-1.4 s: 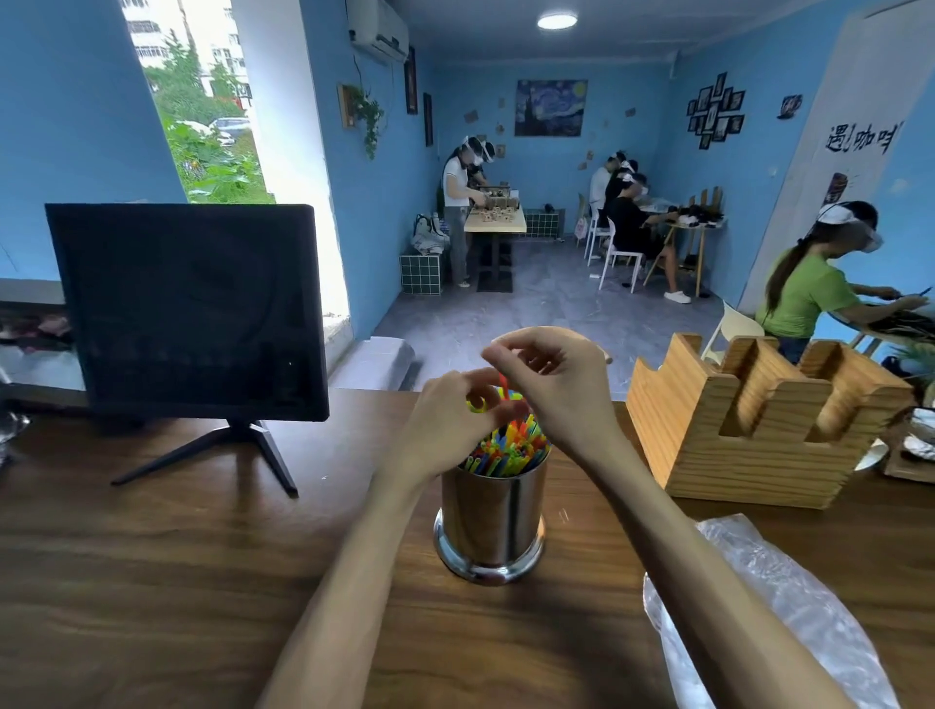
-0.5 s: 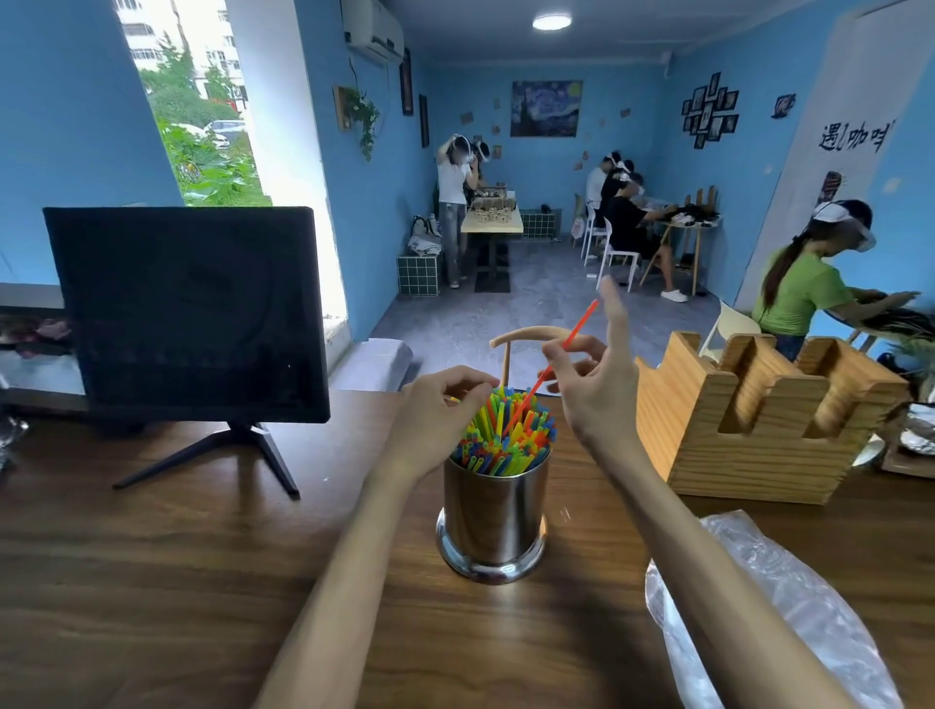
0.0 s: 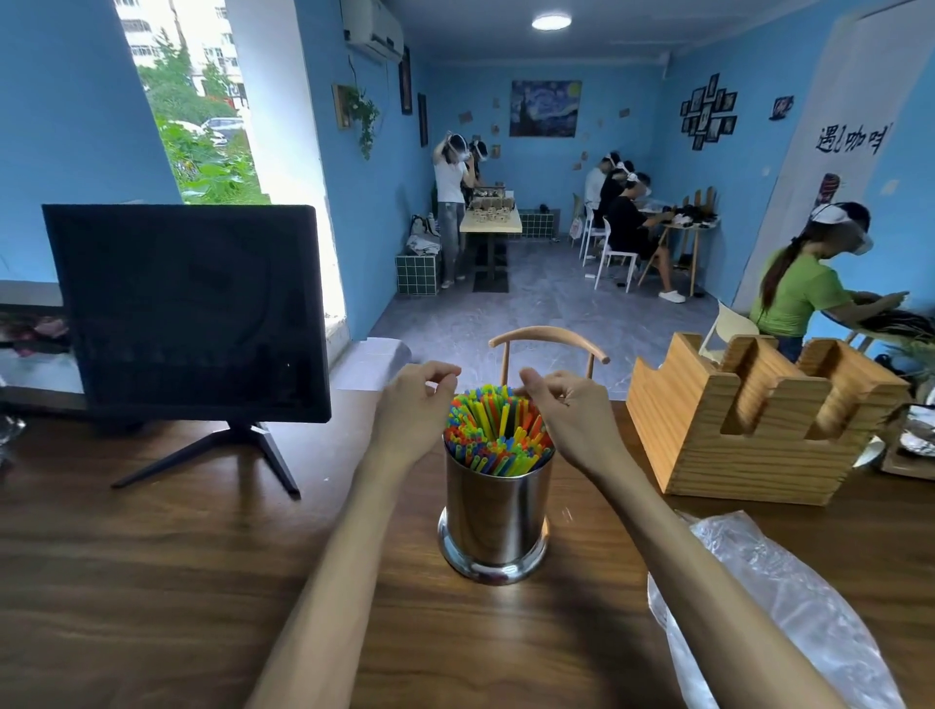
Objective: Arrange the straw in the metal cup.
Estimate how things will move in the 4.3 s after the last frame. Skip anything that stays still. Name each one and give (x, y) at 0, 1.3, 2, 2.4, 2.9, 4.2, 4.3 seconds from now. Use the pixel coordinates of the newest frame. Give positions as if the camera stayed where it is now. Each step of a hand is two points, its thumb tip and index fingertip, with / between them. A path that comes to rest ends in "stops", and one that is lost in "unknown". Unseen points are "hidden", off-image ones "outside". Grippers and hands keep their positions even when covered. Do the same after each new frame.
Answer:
yellow straw: hidden hidden (530, 316) (469, 332) (462, 351) (513, 417) (513, 417)
blue straw: hidden hidden (533, 320) (474, 340) (456, 357) (511, 335) (541, 333)
left hand: (449, 371)/(460, 366) (476, 388)/(488, 384) (496, 357)/(513, 351) (430, 325)/(425, 321) (449, 309)/(422, 276) (467, 318)/(434, 326) (491, 357)/(459, 360)
right hand: (526, 368)/(517, 390) (504, 398)/(509, 384) (571, 274)/(573, 257) (558, 339)/(560, 334) (489, 427)/(499, 422) (530, 347)/(514, 351) (543, 332)/(528, 334)

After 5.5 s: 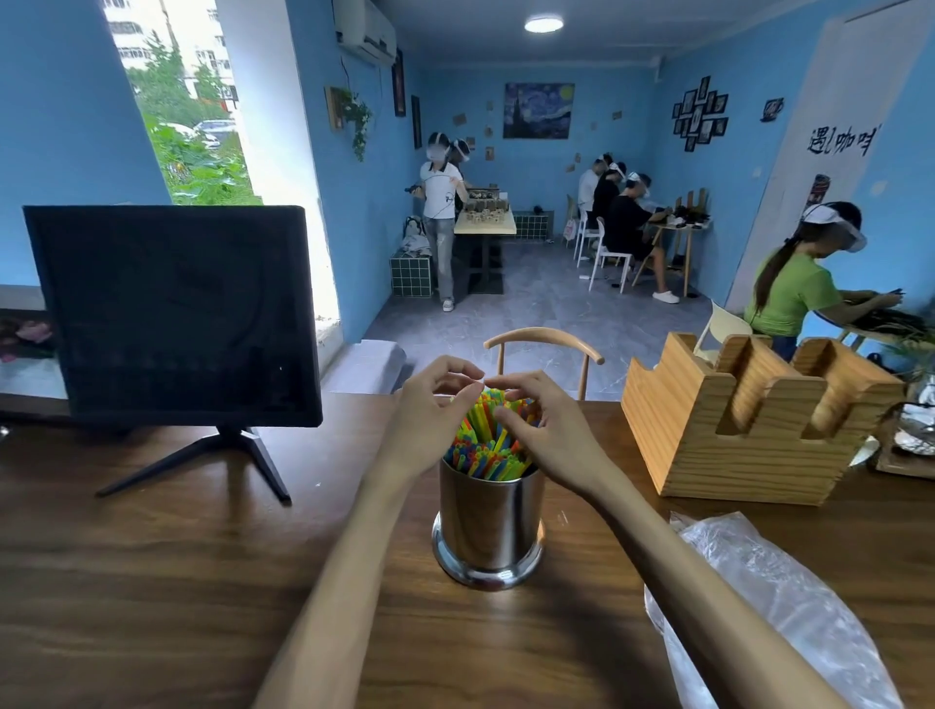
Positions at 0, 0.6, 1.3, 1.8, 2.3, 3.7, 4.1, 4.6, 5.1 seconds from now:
blue straw: hidden hidden hidden (534, 380) (541, 328) hidden hidden hidden hidden
left hand: (478, 381)/(480, 376) (483, 403)/(495, 382) (477, 410)/(498, 399) (492, 403)/(499, 388) (490, 381)/(499, 365) (483, 389)/(488, 380) (470, 395)/(485, 384) (488, 397)/(495, 391) (490, 366)/(499, 346)
right hand: (496, 405)/(487, 381) (516, 393)/(509, 371) (521, 399)/(506, 394) (533, 335)/(528, 321) (619, 264)/(622, 249) (536, 399)/(527, 397) (530, 399)/(525, 400) (525, 386)/(525, 392) (592, 267)/(588, 265)

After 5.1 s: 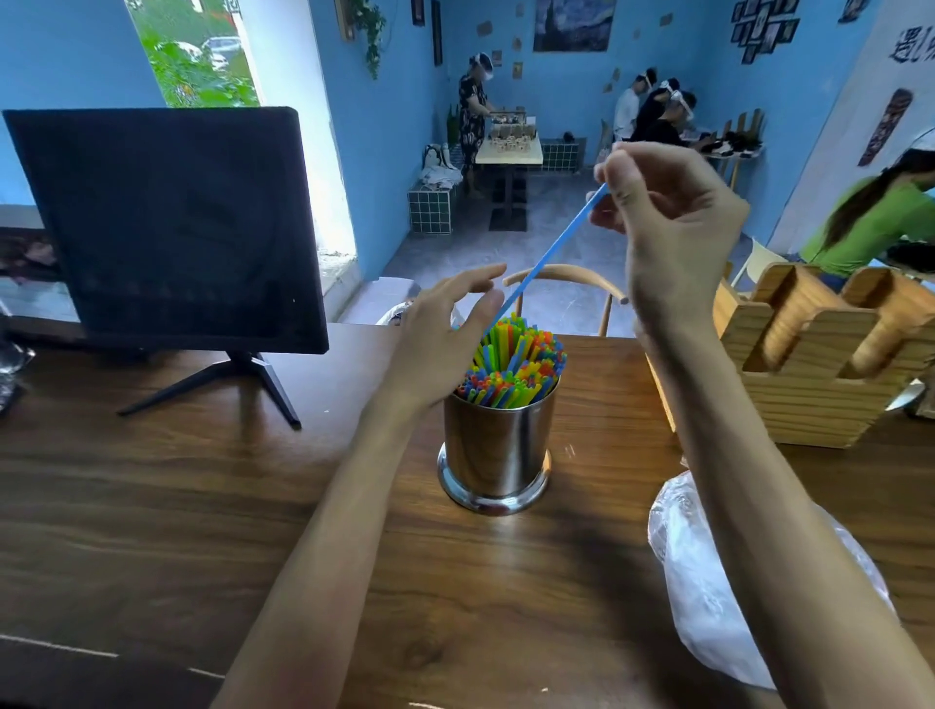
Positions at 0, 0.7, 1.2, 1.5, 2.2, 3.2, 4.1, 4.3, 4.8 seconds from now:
blue straw: (546, 256) (456, 276) (573, 285) (533, 318) hidden hidden hidden hidden hidden
blue straw: hidden hidden hidden hidden hidden (446, 233) (523, 311) (515, 331) (510, 328)
left hand: (496, 286)/(506, 264) (386, 254)/(359, 264) (469, 295)/(477, 316) (499, 288)/(513, 288) (470, 317)/(460, 311) (418, 166)/(410, 156) (451, 343)/(441, 343) (446, 340)/(441, 330) (441, 287)/(456, 268)
right hand: (615, 163)/(611, 161) (548, 287)/(558, 291) (651, 194)/(648, 180) (557, 262)/(560, 243) (538, 312)/(531, 316) (475, 300)/(465, 288) (514, 287)/(515, 302) (504, 320)/(507, 335) (491, 313)/(492, 283)

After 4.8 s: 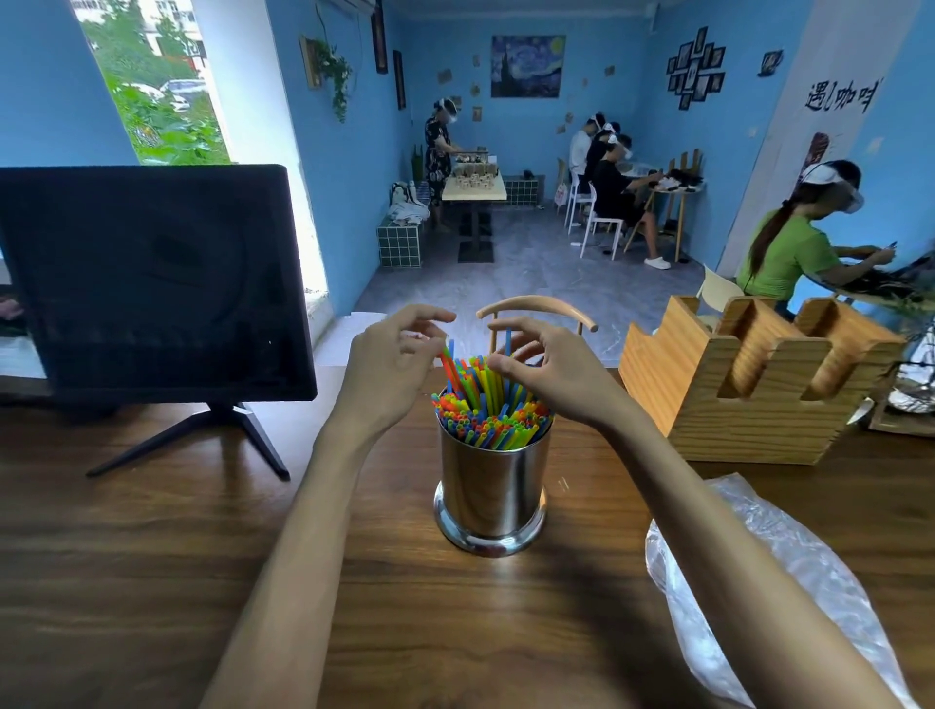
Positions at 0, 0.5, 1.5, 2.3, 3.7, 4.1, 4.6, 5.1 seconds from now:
red straw: (451, 376) (462, 346) (450, 275) (524, 295) hidden hidden hidden hidden
green straw: hidden (469, 332) (471, 263) (470, 308) hidden hidden hidden hidden
blue straw: hidden hidden hidden hidden hidden hidden (442, 377) (442, 292)
left hand: (439, 335)/(454, 317) (458, 270)/(480, 250) (374, 233)/(358, 217) (441, 330)/(426, 303) (426, 383)/(441, 372) (445, 390)/(442, 394) (428, 340)/(433, 343) (367, 255)/(383, 250)
right hand: (488, 357)/(486, 328) (457, 350)/(462, 348) (533, 296)/(523, 288) (520, 310)/(523, 308) (487, 375)/(499, 385) (486, 369)/(506, 405) (487, 373)/(490, 390) (504, 327)/(488, 333)

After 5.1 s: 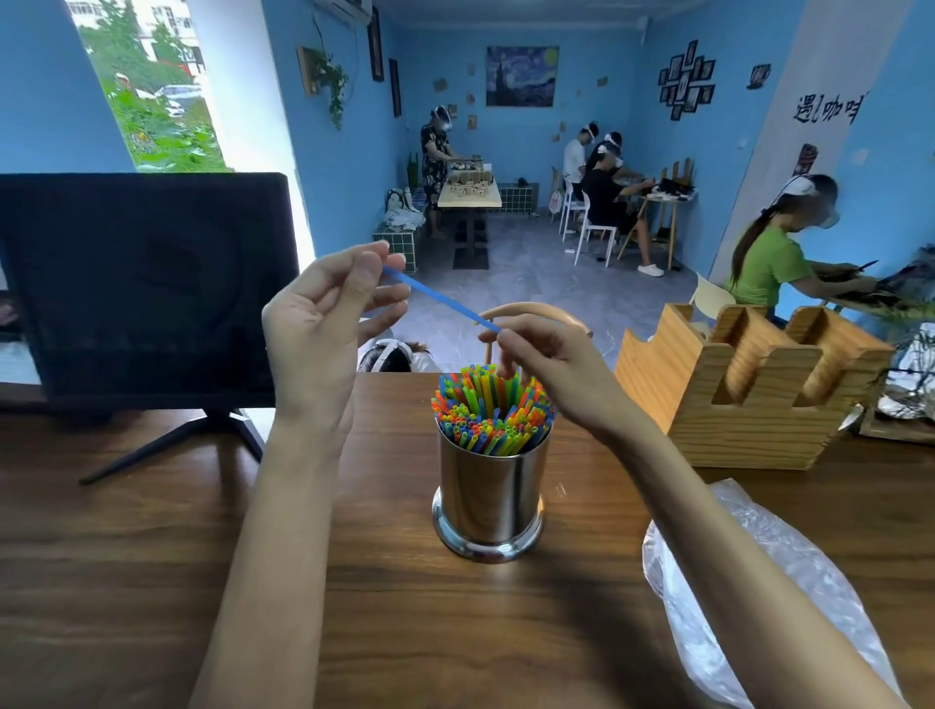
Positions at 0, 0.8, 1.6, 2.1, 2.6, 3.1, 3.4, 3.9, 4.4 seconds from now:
blue straw: (443, 300) (530, 359) hidden hidden hidden hidden hidden hidden hidden
blue straw: hidden hidden (422, 263) (420, 282) (452, 329) (466, 366) hidden hidden hidden
red straw: hidden hidden (446, 330) (468, 295) (556, 302) (501, 393) hidden hidden hidden
left hand: (369, 263)/(385, 258) (451, 380)/(443, 368) (372, 248)/(370, 230) (375, 270)/(370, 263) (409, 273)/(404, 270) (458, 305)/(459, 296) (485, 374)/(483, 374) (462, 372)/(452, 368) (451, 294)/(449, 280)
right hand: (503, 334)/(487, 340) (520, 331)/(523, 348) (504, 351)/(498, 354) (560, 298)/(550, 299) (601, 234)/(627, 229) (488, 355)/(504, 365) (495, 366)/(502, 379) (500, 361)/(503, 371) (477, 361)/(476, 331)

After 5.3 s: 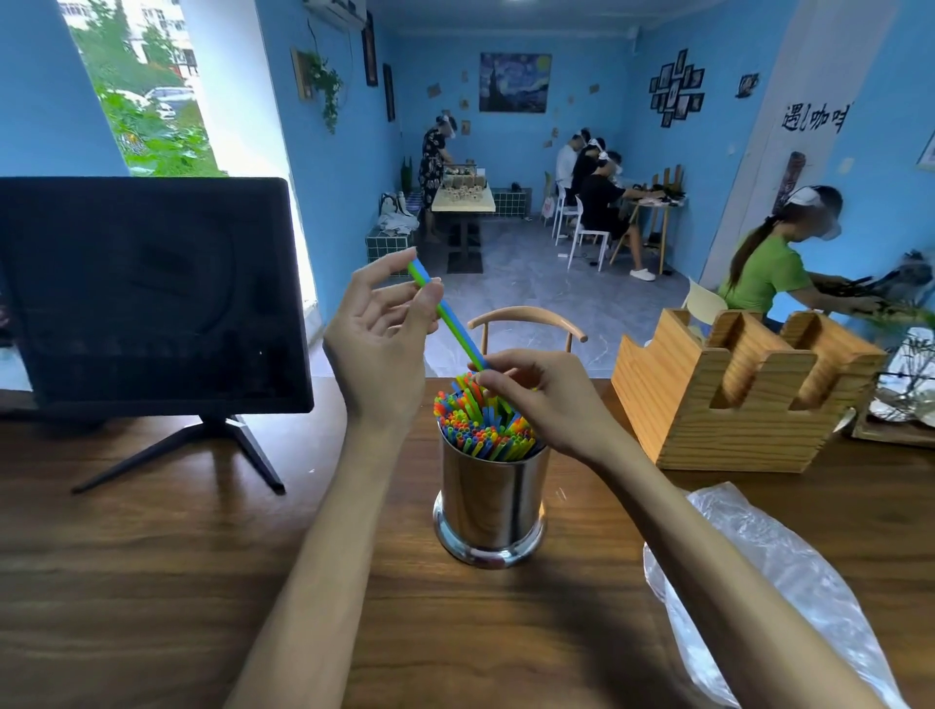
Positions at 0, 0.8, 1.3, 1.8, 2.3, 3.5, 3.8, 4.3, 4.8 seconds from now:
red and blue straw pair: hidden hidden hidden hidden (453, 314) (465, 366) hidden hidden hidden
left hand: (433, 285)/(410, 258) (459, 373)/(458, 386) (460, 356)/(460, 351) (471, 370)/(483, 343) (412, 252)/(400, 238) (462, 340)/(458, 309) (488, 385)/(492, 377) (558, 467)/(532, 427) (543, 437)/(537, 420)
right hand: (482, 374)/(474, 367) (497, 393)/(485, 388) (499, 394)/(488, 392) (490, 384)/(497, 377) (489, 365)/(478, 363) (535, 383)/(533, 375) (541, 377)/(542, 376) (534, 374)/(528, 375) (534, 377)/(527, 376)

